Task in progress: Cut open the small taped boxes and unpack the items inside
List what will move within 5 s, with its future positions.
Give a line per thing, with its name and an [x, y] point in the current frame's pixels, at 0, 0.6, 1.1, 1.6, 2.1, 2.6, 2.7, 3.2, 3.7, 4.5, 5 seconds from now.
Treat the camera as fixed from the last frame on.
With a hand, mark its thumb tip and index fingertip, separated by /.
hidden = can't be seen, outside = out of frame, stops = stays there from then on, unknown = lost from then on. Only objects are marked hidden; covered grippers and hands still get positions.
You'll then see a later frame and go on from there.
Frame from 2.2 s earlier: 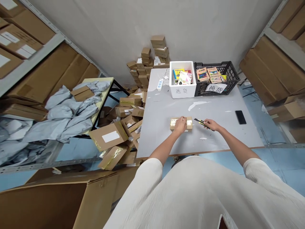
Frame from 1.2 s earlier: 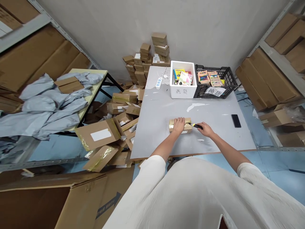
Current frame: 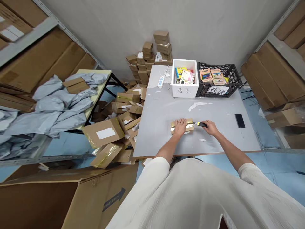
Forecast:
small oblong taped cardboard box: [183, 126] [182, 125] [184, 126] [185, 125] [189, 125] [190, 123] [190, 123] [190, 124] stops
black and yellow utility knife: [202, 124] [208, 121] [209, 125] [209, 125] [209, 126] stops
white foam wrapping pouch: hidden hidden hidden hidden hidden [189, 125] [189, 125] [189, 125] [189, 125] [189, 125] [182, 127]
left hand: [186, 124]/[187, 119] [186, 125]/[186, 119] [180, 134]/[178, 123] [180, 132]/[177, 122] [184, 129]/[178, 120] [182, 128]/[181, 124] [181, 126]/[181, 127] [182, 134]/[186, 128] [185, 133]/[188, 128] [185, 132]/[185, 119] [184, 133]/[184, 118]
right hand: [203, 127]/[201, 123] [209, 125]/[208, 121] [209, 129]/[210, 126] [207, 128]/[209, 126] [201, 122]/[201, 118] [198, 118]/[196, 116] [198, 118]/[196, 116] [194, 125]/[194, 117] [195, 124]/[195, 116] [205, 125]/[202, 123] [189, 126]/[186, 125]

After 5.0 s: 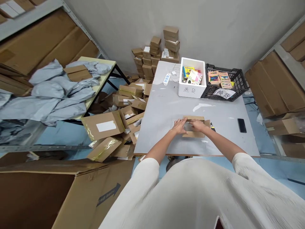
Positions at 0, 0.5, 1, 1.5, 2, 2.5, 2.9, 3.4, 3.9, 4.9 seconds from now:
small oblong taped cardboard box: [193, 127] [191, 119] [193, 119] [195, 121] [201, 121] [201, 109] [202, 103] stops
white foam wrapping pouch: [189, 127] [188, 127] [187, 128] [189, 126] [206, 111] [199, 132] [192, 132] [195, 130] [196, 128] [198, 119]
left hand: [188, 133]/[188, 119] [187, 135]/[186, 118] [187, 134]/[185, 118] [187, 133]/[186, 119] [187, 129]/[185, 116] [186, 119]/[184, 109] [186, 115]/[185, 106] [192, 136]/[194, 129] [190, 132]/[193, 131] [194, 109]/[196, 108]

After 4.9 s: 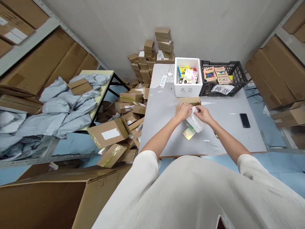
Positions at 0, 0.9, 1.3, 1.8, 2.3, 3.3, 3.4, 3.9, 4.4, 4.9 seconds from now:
small oblong taped cardboard box: [190, 102] [189, 107] stops
white foam wrapping pouch: [194, 120] [187, 107] [188, 107] [190, 104] stops
yellow and green cartoon card pack: [189, 132] [189, 132] [189, 132] [189, 132] [191, 132] [191, 127] [191, 130] [190, 133] [190, 132] [190, 122]
left hand: [191, 109]/[193, 108] [185, 112]/[187, 112] [186, 112]/[186, 109] [183, 118]/[184, 116] [186, 134]/[188, 131] [184, 131]/[188, 129] [183, 132]/[186, 130] [186, 137]/[186, 132] unknown
right hand: [195, 112]/[193, 108] [194, 111]/[194, 110] [195, 113]/[194, 111] [199, 120]/[195, 117] [198, 133]/[195, 130] [194, 131]/[193, 131] [194, 134]/[194, 135] [194, 136]/[193, 134] [193, 135]/[194, 133] [190, 127]/[190, 125]

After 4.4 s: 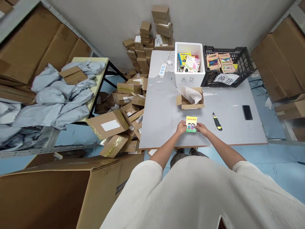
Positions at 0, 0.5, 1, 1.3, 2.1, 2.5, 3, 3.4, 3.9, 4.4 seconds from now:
yellow and green cartoon card pack: [191, 124] [191, 113] [186, 112] [181, 108] [189, 105] [211, 96] [220, 87] [218, 76] [220, 60] [225, 60]
right hand: [194, 126]/[195, 125] [191, 118]/[191, 116] [190, 115]/[191, 113] [182, 115]/[183, 113] [193, 111]/[196, 110] [215, 103]/[215, 102] [224, 94]/[223, 94] [222, 80]/[221, 82] [222, 67]/[222, 68] [218, 79]/[217, 80]

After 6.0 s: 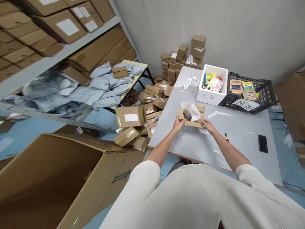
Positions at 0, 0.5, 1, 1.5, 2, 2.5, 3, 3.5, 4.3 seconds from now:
small oblong taped cardboard box: [192, 116] [163, 107] [156, 114] stops
white foam wrapping pouch: [192, 111] [152, 107] hidden hidden hidden hidden hidden hidden hidden
left hand: [185, 120]/[182, 116] [151, 121]/[146, 115] [137, 127]/[132, 120] [129, 140]/[122, 133] [88, 174]/[80, 169] [48, 211]/[42, 206] [66, 192]/[66, 188] [95, 175]/[95, 172] [110, 169]/[110, 166]
right hand: [201, 120]/[201, 121] [172, 110]/[174, 107] [158, 117]/[160, 116] [144, 128]/[146, 127] [96, 156]/[103, 153] [64, 182]/[68, 178] [80, 168]/[82, 167] [107, 158]/[108, 155] [118, 153]/[117, 148]

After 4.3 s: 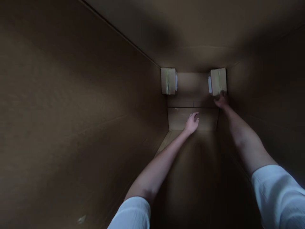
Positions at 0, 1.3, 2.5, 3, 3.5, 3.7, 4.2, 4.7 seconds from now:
small square cardboard box with white label: [218, 82] [218, 90] hidden hidden hidden outside outside outside
right hand: [213, 99]/[219, 92] [211, 100]/[223, 97] unknown

